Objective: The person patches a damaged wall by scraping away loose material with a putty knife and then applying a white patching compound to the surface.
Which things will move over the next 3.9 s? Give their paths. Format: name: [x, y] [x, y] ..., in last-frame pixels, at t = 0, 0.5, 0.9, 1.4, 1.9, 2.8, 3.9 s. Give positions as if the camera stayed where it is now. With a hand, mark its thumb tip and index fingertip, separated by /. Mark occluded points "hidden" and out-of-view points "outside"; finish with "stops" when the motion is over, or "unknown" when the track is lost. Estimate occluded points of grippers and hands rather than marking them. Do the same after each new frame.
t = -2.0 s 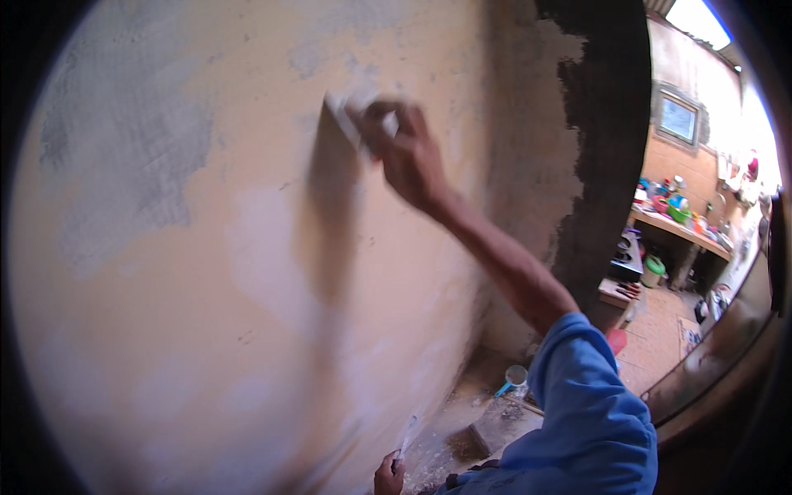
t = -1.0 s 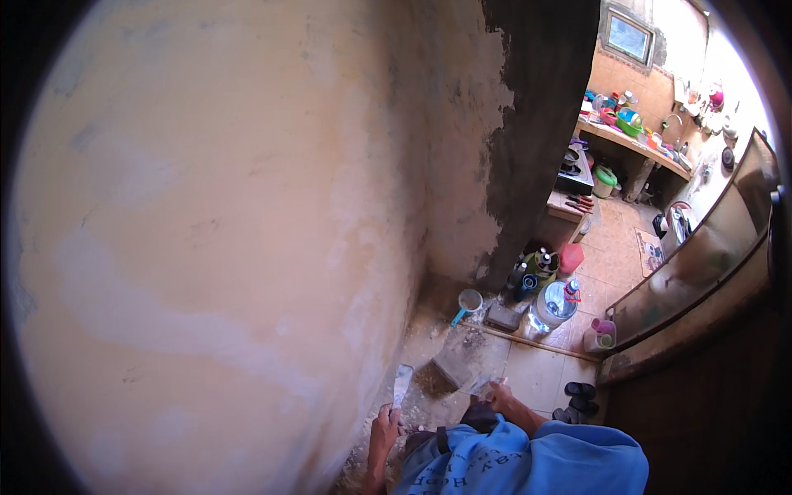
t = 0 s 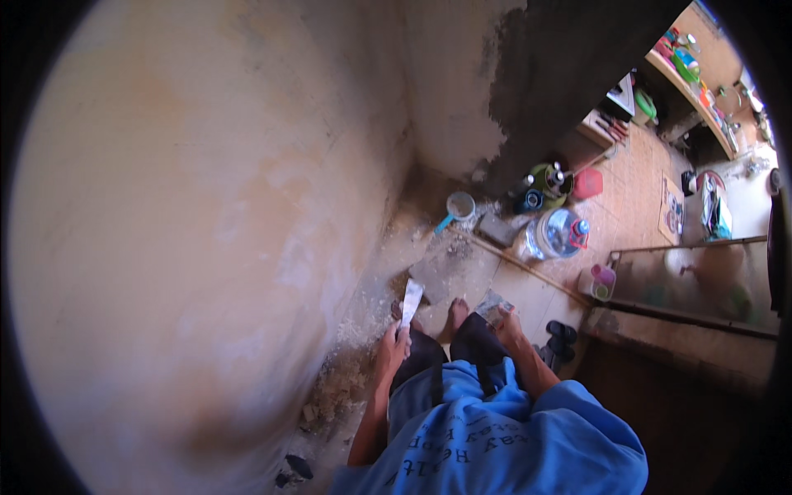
narrow putty knife with dark handle: [408, 311] [438, 248] [460, 218] [457, 215] [459, 216] [454, 207] [399, 262]
wide rectangular scraper with orange grip: [493, 307] [475, 308] [488, 277] [505, 274] [503, 274] [490, 216] outside
left hand: [408, 329]/[409, 328] [435, 256]/[437, 262] [460, 223]/[461, 226] [460, 216]/[460, 220] [460, 218]/[461, 222] [439, 220]/[443, 206] [396, 283]/[391, 274]
right hand: [500, 306]/[496, 306] [485, 308]/[480, 306] [497, 276]/[489, 275] [514, 268]/[503, 272] [512, 269]/[503, 272] [499, 217]/[492, 215] outside

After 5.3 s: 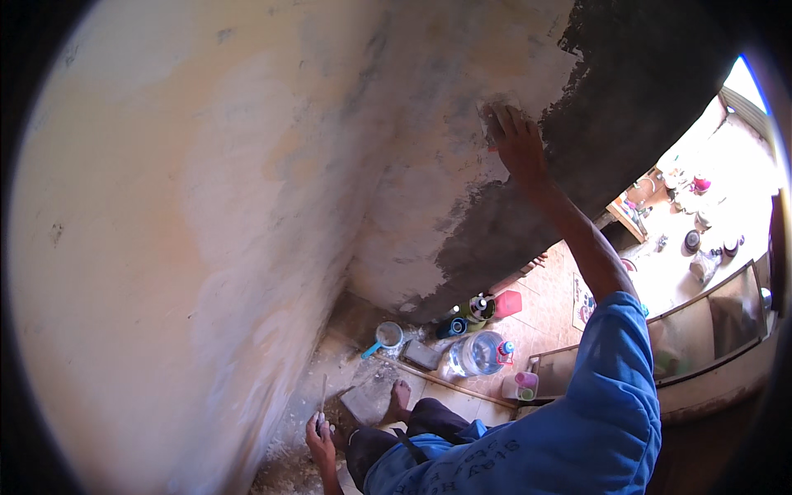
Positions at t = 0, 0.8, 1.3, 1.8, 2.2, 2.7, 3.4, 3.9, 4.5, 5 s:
narrow putty knife with dark handle: [322, 406] [319, 407] [320, 404] [327, 402] [326, 398] [328, 398] [322, 399] [322, 396] [317, 401] [340, 386]
wide rectangular scraper with orange grip: [497, 124] [494, 169] [502, 172] [534, 154] [504, 178] [540, 99] [533, 106] [572, 76] [473, 183] [413, 385]
left hand: [325, 424]/[317, 415] [323, 429]/[315, 420] [324, 425]/[316, 414] [329, 422]/[320, 414] [329, 420]/[320, 410] [331, 418]/[323, 408] [325, 423]/[317, 412] [325, 419]/[317, 409] [323, 424]/[314, 412] [338, 410]/[334, 404]
right hand: [492, 151]/[486, 116] [478, 177]/[481, 143] [490, 190]/[489, 151] [521, 183]/[526, 141] [496, 196]/[496, 156] [535, 118]/[528, 81] [530, 124]/[520, 87] [562, 103]/[560, 67] [476, 193]/[471, 175] [419, 378]/[414, 380]

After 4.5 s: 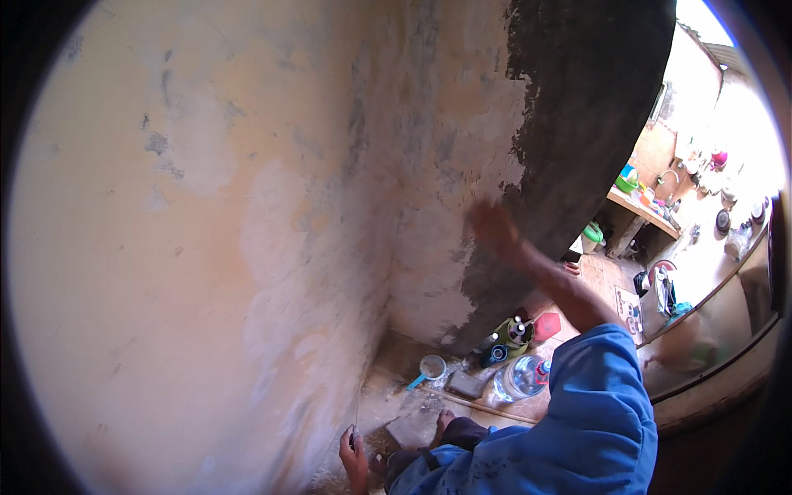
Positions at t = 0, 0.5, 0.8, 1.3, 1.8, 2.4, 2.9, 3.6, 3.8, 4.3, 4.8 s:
narrow putty knife with dark handle: [355, 418] [376, 405] [401, 398] [421, 399] [429, 377] [426, 376] [428, 374] [437, 375] [440, 368] [401, 360] [433, 387]
wide rectangular scraper with orange grip: [480, 217] [449, 408] [466, 387] [454, 435] [453, 421] [459, 408] [457, 411] [469, 381] [473, 358] [483, 346] [481, 346]
left hand: [359, 438]/[352, 429] [373, 426]/[371, 421] [400, 418]/[400, 418] [420, 407]/[422, 412] [428, 379]/[429, 381] [428, 377]/[429, 380] [430, 381]/[431, 385] [422, 388]/[422, 376] [417, 384]/[423, 369] [387, 384]/[388, 368] [420, 418]/[424, 407]
right hand: [484, 225]/[477, 210] [454, 402]/[450, 404] [470, 389]/[471, 388] [460, 436]/[459, 438] [457, 423]/[456, 423] [463, 407]/[461, 408] [462, 410]/[459, 410] [474, 383]/[468, 379] [479, 357]/[472, 354] [494, 349]/[479, 336] [488, 357]/[481, 347]

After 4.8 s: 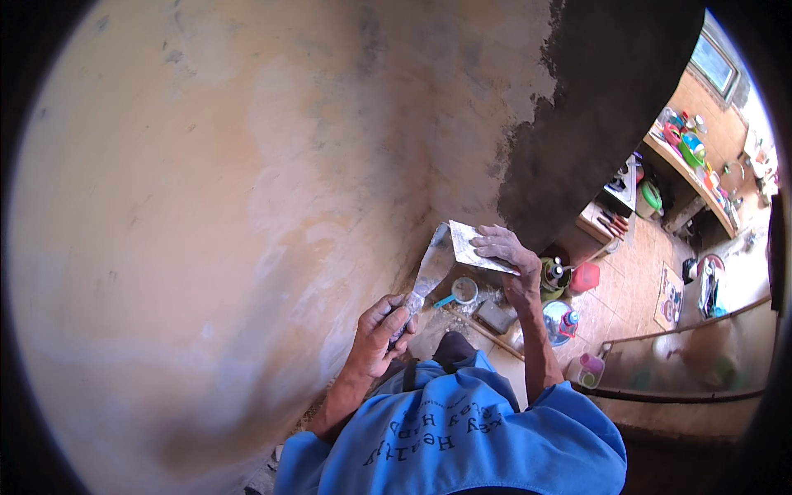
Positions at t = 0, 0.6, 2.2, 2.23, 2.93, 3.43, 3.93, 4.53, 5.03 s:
narrow putty knife with dark handle: [424, 282] [401, 274] [349, 337] [348, 337] [347, 342] stops
wide rectangular scraper with orange grip: [480, 249] [451, 257] [397, 140] [396, 140] [313, 113] [317, 104] [285, 108] [256, 147] [273, 167]
left hand: [403, 310]/[413, 303] [380, 298]/[382, 278] [350, 358]/[341, 354] [350, 359]/[341, 355] [349, 364]/[339, 360] stops
right hand: [486, 263]/[480, 249] [466, 260]/[459, 255] [396, 148]/[391, 142] [394, 147]/[390, 141] [314, 128]/[318, 95] [309, 133]/[322, 95] [285, 136]/[289, 96] [270, 162]/[267, 120] [295, 175]/[278, 141]

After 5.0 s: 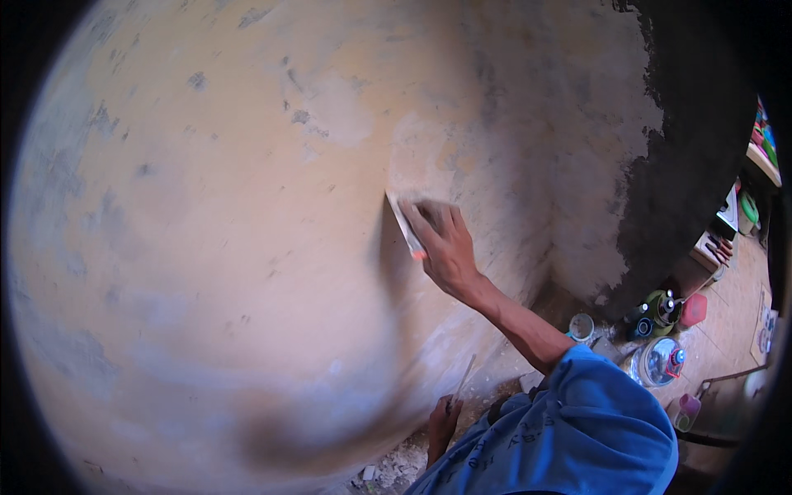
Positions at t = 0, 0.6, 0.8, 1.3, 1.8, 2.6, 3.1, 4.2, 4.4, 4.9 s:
narrow putty knife with dark handle: [463, 382] [448, 384] [410, 393] [383, 233] [389, 237] [360, 230] [400, 371] [408, 373] stops
wide rectangular scraper with orange grip: [407, 223] [414, 231] [496, 193] [572, 258] [571, 268] [532, 264] [328, 142] [339, 192] [330, 167] [341, 149]
left hand: [461, 402]/[452, 397] [448, 406]/[441, 400] [415, 392]/[404, 386] [367, 255]/[347, 251] [362, 258]/[344, 255] [337, 262]/[321, 262] [394, 396]/[386, 376] [410, 402]/[405, 388] stops
right hand: [429, 229]/[412, 198] [420, 234]/[406, 201] [489, 206]/[474, 201] [580, 268]/[566, 277] [576, 278]/[562, 283] [530, 271]/[524, 254] [360, 153]/[313, 121] [369, 198]/[329, 170] [356, 181]/[319, 145] [363, 166]/[329, 129]

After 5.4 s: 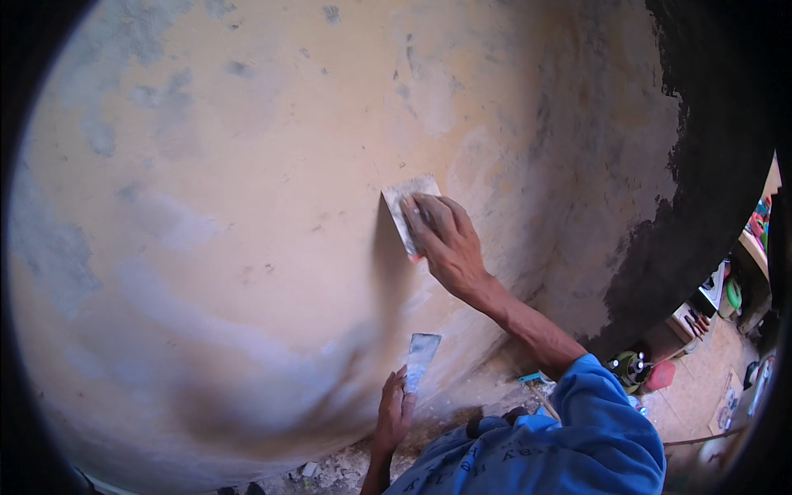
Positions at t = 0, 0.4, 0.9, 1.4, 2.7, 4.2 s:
narrow putty knife with dark handle: [417, 365] [415, 374] [423, 351] [462, 332] [399, 359] [409, 364]
wide rectangular scraper with orange grip: [411, 214] [405, 166] [498, 265] [517, 261] [483, 109] [430, 155]
left hand: [411, 395]/[405, 377] [410, 401]/[406, 387] [421, 383]/[428, 378] [439, 369]/[451, 355] [397, 390]/[389, 376] [406, 393]/[399, 379]
right hand: [425, 230]/[410, 195] [422, 192]/[404, 149] [498, 285]/[488, 266] [526, 273]/[514, 260] [487, 132]/[483, 89] [450, 161]/[431, 124]

